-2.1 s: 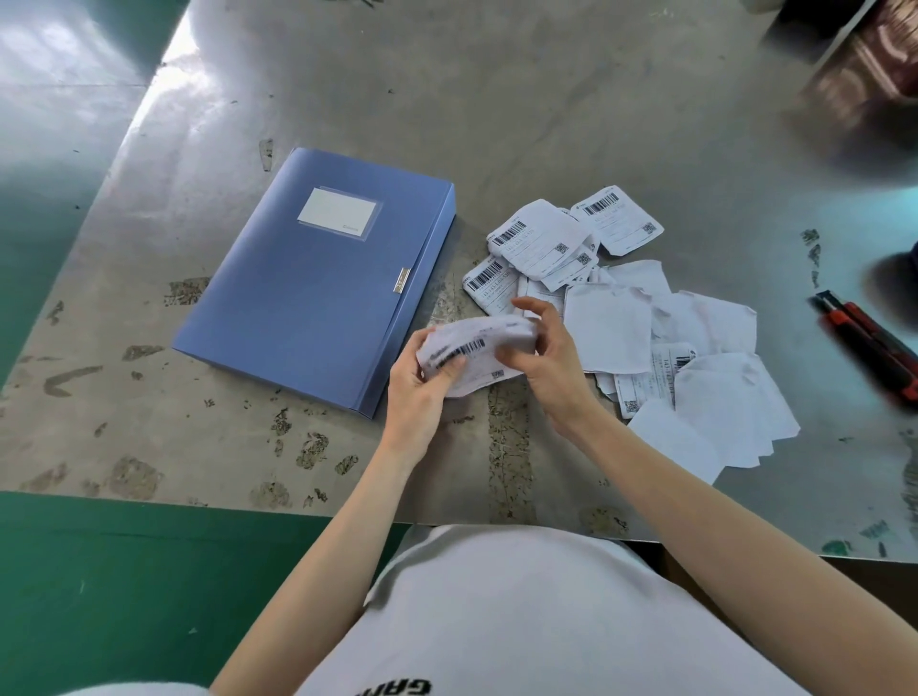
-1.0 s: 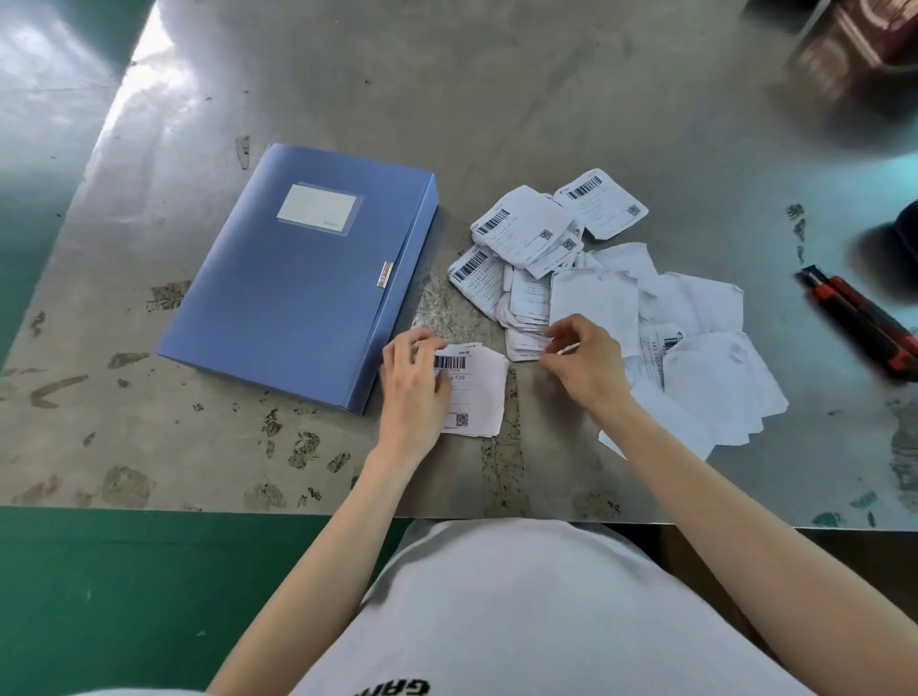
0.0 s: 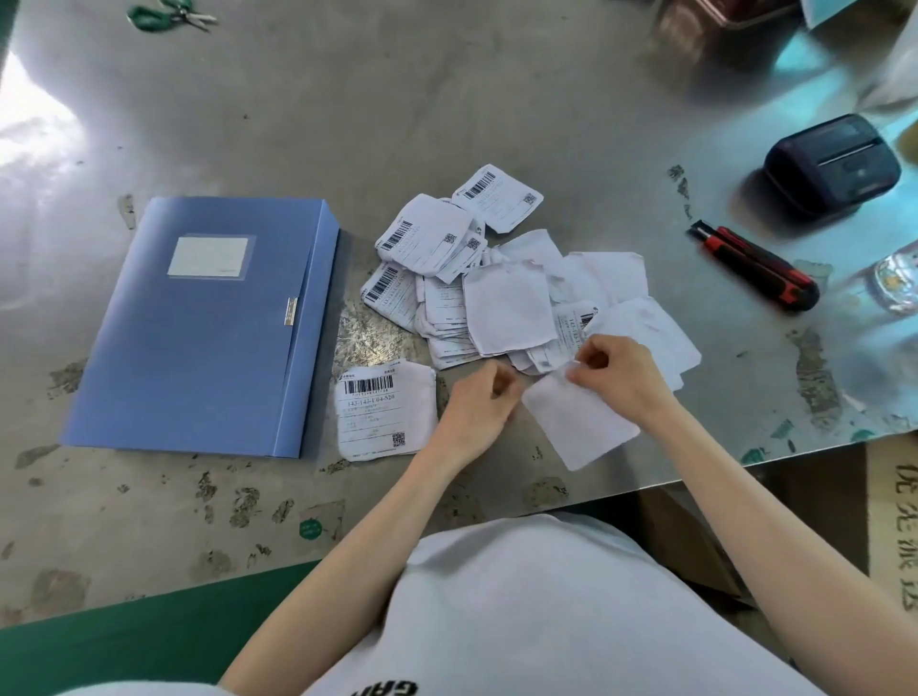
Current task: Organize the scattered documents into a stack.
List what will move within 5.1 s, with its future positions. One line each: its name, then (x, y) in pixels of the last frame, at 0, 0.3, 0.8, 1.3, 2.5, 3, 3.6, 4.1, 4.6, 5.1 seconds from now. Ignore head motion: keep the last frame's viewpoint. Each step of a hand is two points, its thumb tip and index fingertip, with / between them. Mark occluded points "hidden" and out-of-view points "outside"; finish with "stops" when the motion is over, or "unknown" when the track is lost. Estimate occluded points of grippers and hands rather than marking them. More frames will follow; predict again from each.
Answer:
white shipping label: (579, 416) (565, 349) (480, 382) (491, 381) (512, 374) (481, 403) hidden hidden hidden hidden
small bunch of white shipping labels: (656, 336) (656, 336) (656, 336) (624, 353) (549, 341) (507, 363) (487, 377) (473, 369) (474, 364) (482, 364)
left hand: (519, 381)/(516, 382) (482, 340)/(492, 358) (438, 311)/(520, 333) (476, 362)/(492, 355) (492, 356)/(508, 341) (461, 334)/(494, 332) (466, 364)/(471, 358) (450, 367)/(452, 348) (440, 347)/(449, 346) (457, 363)/(449, 341)
right hand: (570, 371)/(579, 369) (574, 310)/(591, 315) (523, 311)/(493, 338) (599, 370)/(649, 319) (522, 325)/(549, 302) (506, 345)/(516, 348) (520, 328)/(524, 324) (535, 374)/(513, 369) (489, 383)/(488, 370) (500, 365)/(528, 311)

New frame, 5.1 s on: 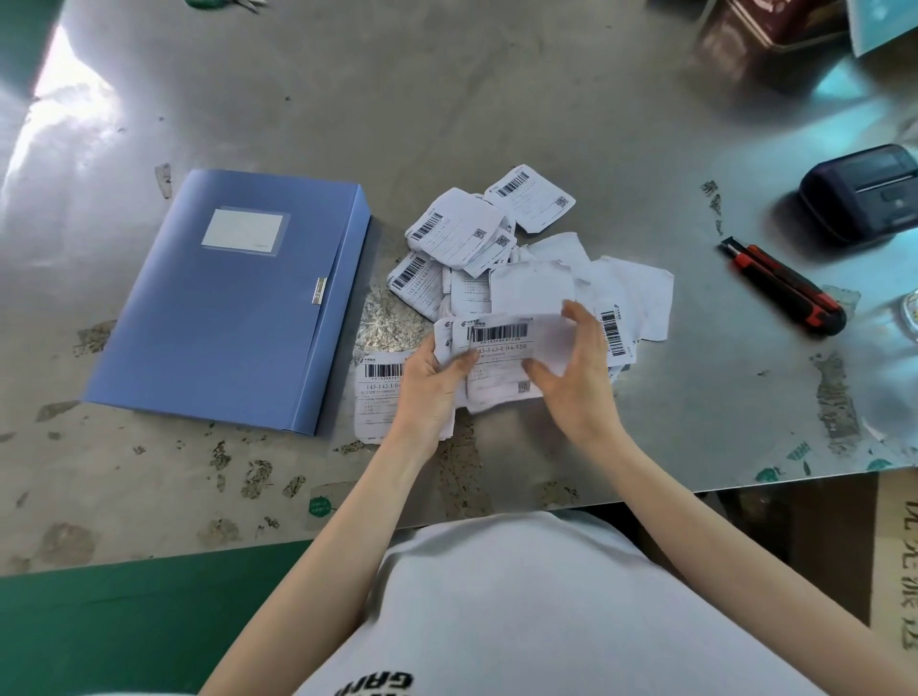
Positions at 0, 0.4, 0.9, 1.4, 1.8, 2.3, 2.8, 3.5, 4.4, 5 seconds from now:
small bunch of white shipping labels: (505, 359) (507, 381) (505, 375) (422, 386) (382, 407) (397, 406) (403, 390) stops
thin stack of white shipping labels: (531, 288) (531, 288) (531, 288) (531, 288) (531, 288) (531, 288) (533, 304) (538, 308) (505, 339) (494, 373)
left hand: (480, 356)/(473, 334) (502, 375)/(496, 341) (484, 375)/(489, 352) (414, 368)/(417, 366) (376, 394)/(366, 380) (418, 377)/(410, 352) (508, 328)/(488, 308) (498, 327)/(502, 311) (461, 313)/(456, 309) (484, 322)/(469, 313)
right hand: (522, 362)/(554, 310) (544, 379)/(542, 348) (532, 365)/(536, 344) (498, 355)/(503, 331) (504, 349)/(508, 324) (540, 345)/(550, 319) (562, 330)/(580, 303) (595, 332)/(553, 302) (528, 351)/(523, 333) (512, 337)/(503, 322)

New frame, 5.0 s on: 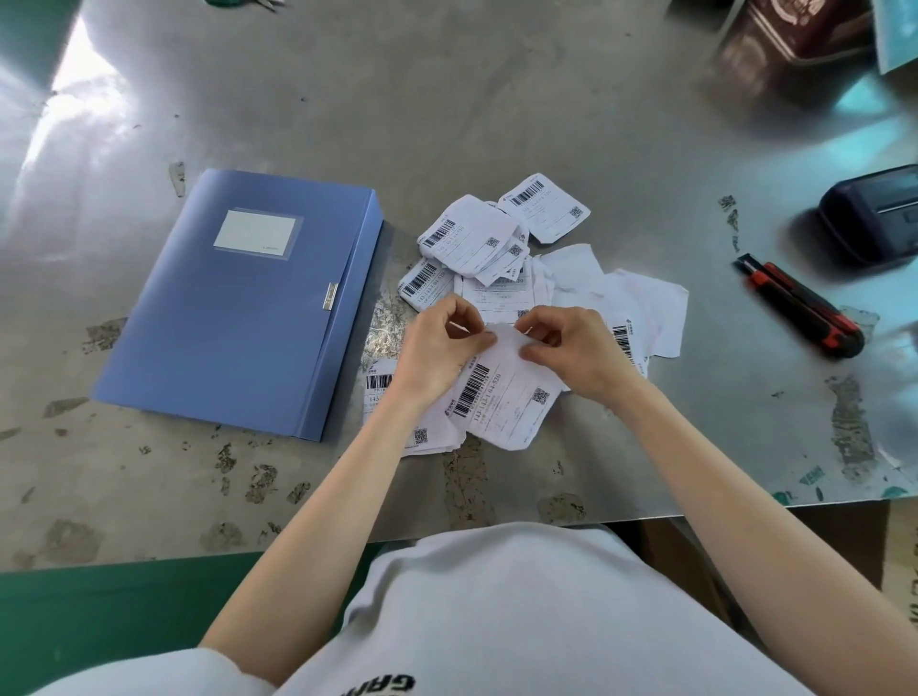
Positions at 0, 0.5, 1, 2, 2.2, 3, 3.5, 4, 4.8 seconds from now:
thin stack of white shipping labels: (505, 387) (505, 345) (474, 374) (415, 406) (421, 405) (417, 399) stops
white barcode label: (620, 343) (620, 343) (620, 343) (620, 343) (620, 343) (592, 359) (572, 358) (534, 301) (563, 272)
left hand: (496, 335)/(481, 325) (466, 360)/(464, 355) (439, 389)/(426, 370) (379, 416)/(359, 384) (393, 393)/(385, 378) (523, 347)/(521, 332) (553, 331)/(551, 330) (514, 284)/(514, 285) (457, 266)/(475, 256)
right hand: (523, 350)/(514, 335) (544, 335)/(543, 327) (507, 349)/(512, 339) (455, 368)/(456, 355) (472, 352)/(479, 341) (631, 345)/(633, 315) (568, 309)/(576, 284) (557, 314)/(562, 300) (582, 282)/(582, 270)

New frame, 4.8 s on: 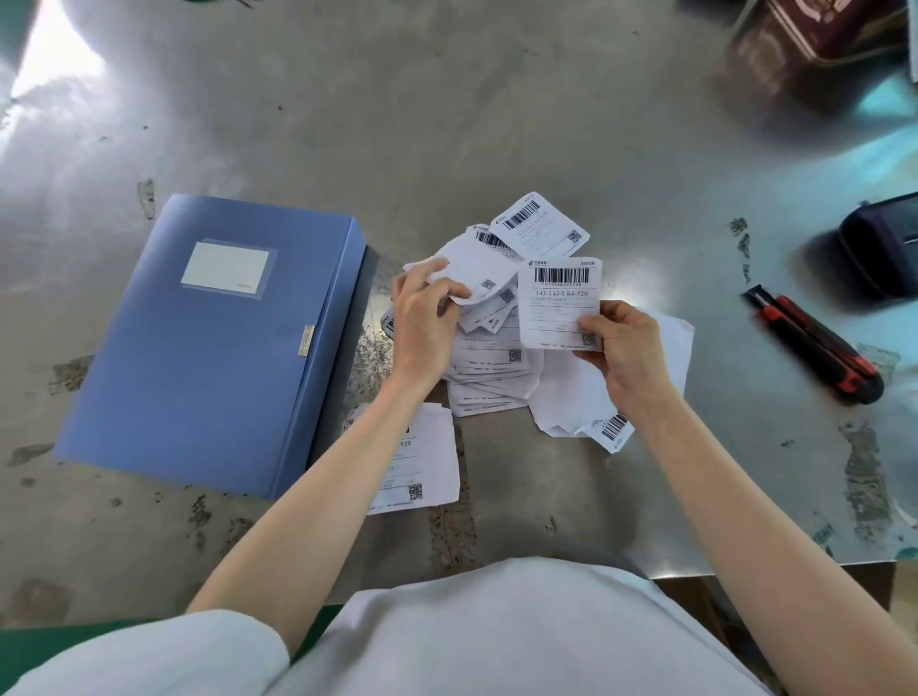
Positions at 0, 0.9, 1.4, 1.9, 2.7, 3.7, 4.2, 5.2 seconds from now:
white barcode label: (559, 304) (504, 328) (521, 339) (550, 341) (531, 353) (533, 334) (536, 335) (546, 329)
loose bunch of white barcode labels: (469, 268) (509, 333) (530, 343) (556, 347) (538, 356) (542, 339) (542, 339) (548, 333)
left hand: (444, 302)/(464, 292) (474, 341)/(464, 320) (472, 329)/(458, 306) (479, 341)/(459, 295) (467, 316)/(463, 317) (456, 322)/(448, 307) (491, 327)/(491, 338) (506, 357)/(505, 338)
right hand: (579, 322)/(580, 311) (526, 331)/(537, 321) (544, 337)/(556, 318) (576, 342)/(578, 333) (557, 346)/(564, 338) (563, 338)/(569, 321) (563, 334)/(575, 320) (565, 335)/(577, 320)

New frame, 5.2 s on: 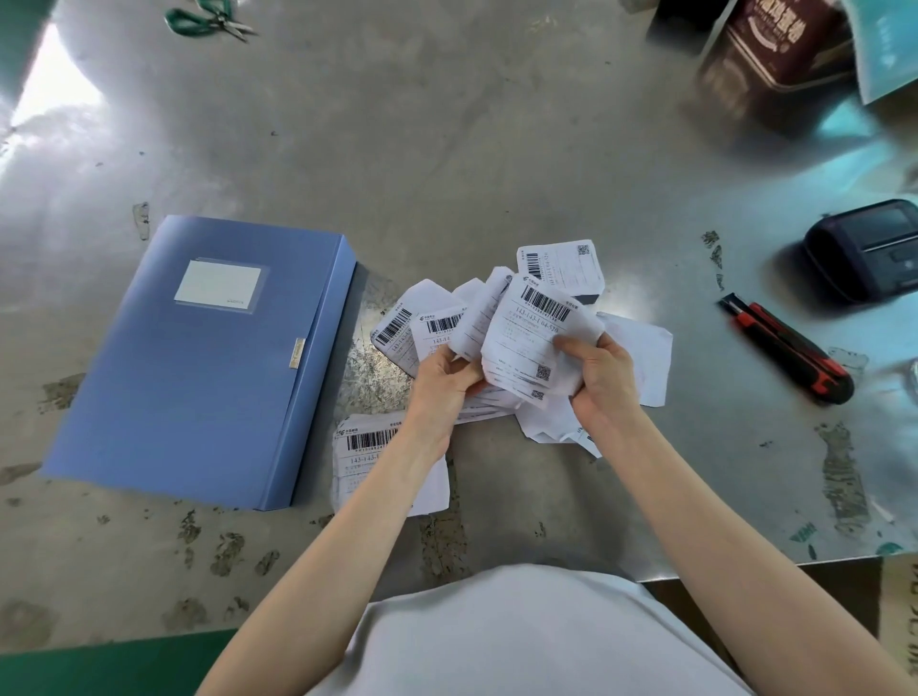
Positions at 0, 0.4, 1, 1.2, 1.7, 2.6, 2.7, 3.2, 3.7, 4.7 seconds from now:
white barcode label: (529, 337) (534, 334) (517, 349) (513, 350) (459, 349) (442, 332) hidden hidden hidden hidden
loose bunch of white barcode labels: (532, 342) (536, 342) (520, 349) (516, 350) (463, 349) (468, 356) (473, 353) (469, 348) (464, 347) (448, 368)
white barcode label: (561, 268) (561, 268) (561, 268) (561, 268) (561, 268) (561, 268) (561, 268) (543, 266) (549, 284) (446, 370)
white barcode label: (543, 296) (543, 296) (543, 296) (543, 296) (540, 321) (495, 347) (482, 348) (466, 347) (459, 345) hidden
left hand: (492, 365)/(491, 348) (486, 355)/(498, 364) (488, 362)/(499, 337) (493, 365)/(495, 335) (442, 358)/(437, 335) (454, 337)/(452, 337) (463, 343)/(456, 335) (449, 349)/(447, 333) (442, 348)/(440, 332) (424, 364)/(421, 348)
right hand: (548, 343)/(559, 329) (553, 342)/(563, 323) (536, 348)/(544, 316) (533, 358)/(531, 327) (540, 339)/(564, 296) (526, 317)/(527, 305) (513, 322)/(516, 307) (547, 279)/(546, 242) (568, 254)/(555, 251) (477, 340)/(491, 317)

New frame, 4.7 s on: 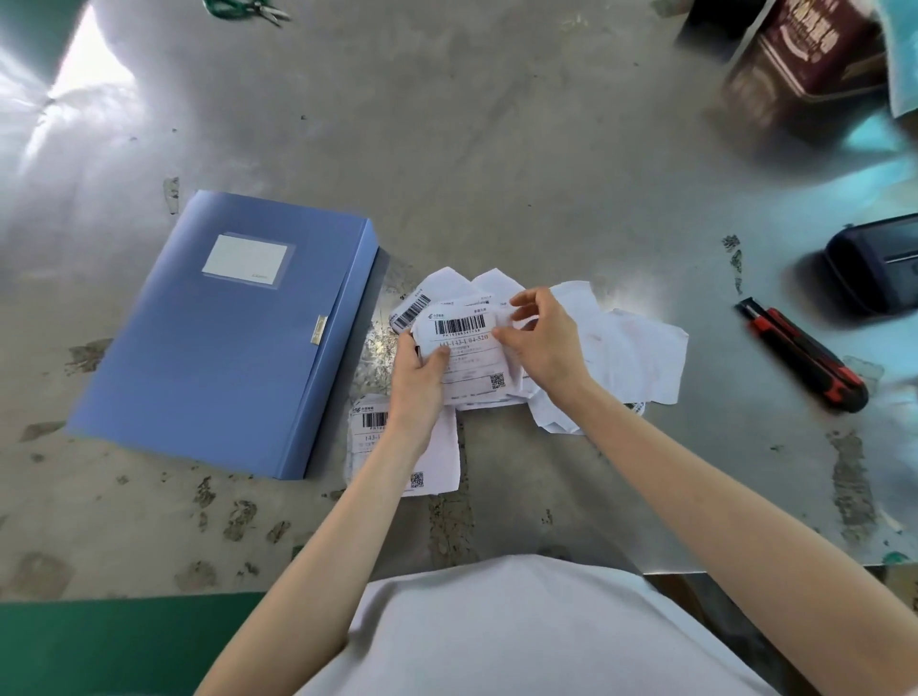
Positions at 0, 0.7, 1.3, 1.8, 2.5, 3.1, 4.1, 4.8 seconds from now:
loose bunch of white barcode labels: (466, 352) (412, 441) stops
white barcode label: (466, 352) (409, 442) stops
white barcode label: (465, 323) (465, 323) (472, 338) (464, 334) (430, 333) (458, 313) (400, 328) (427, 323)
white barcode label: hidden hidden hidden hidden (506, 332) (523, 302) (447, 318) (472, 317)
left hand: (442, 347)/(440, 331) (389, 432)/(379, 414) (428, 363)/(417, 339) (444, 344)/(437, 331) (404, 345)/(403, 335) (436, 326)/(442, 319) (390, 351)/(387, 333) (414, 346)/(416, 329)
right hand: (496, 327)/(511, 305) (454, 416)/(451, 388) (504, 348)/(515, 326) (500, 349)/(507, 328) (533, 333)/(555, 305) (545, 297)/(544, 296) (507, 340)/(538, 314) (498, 336)/(476, 320)

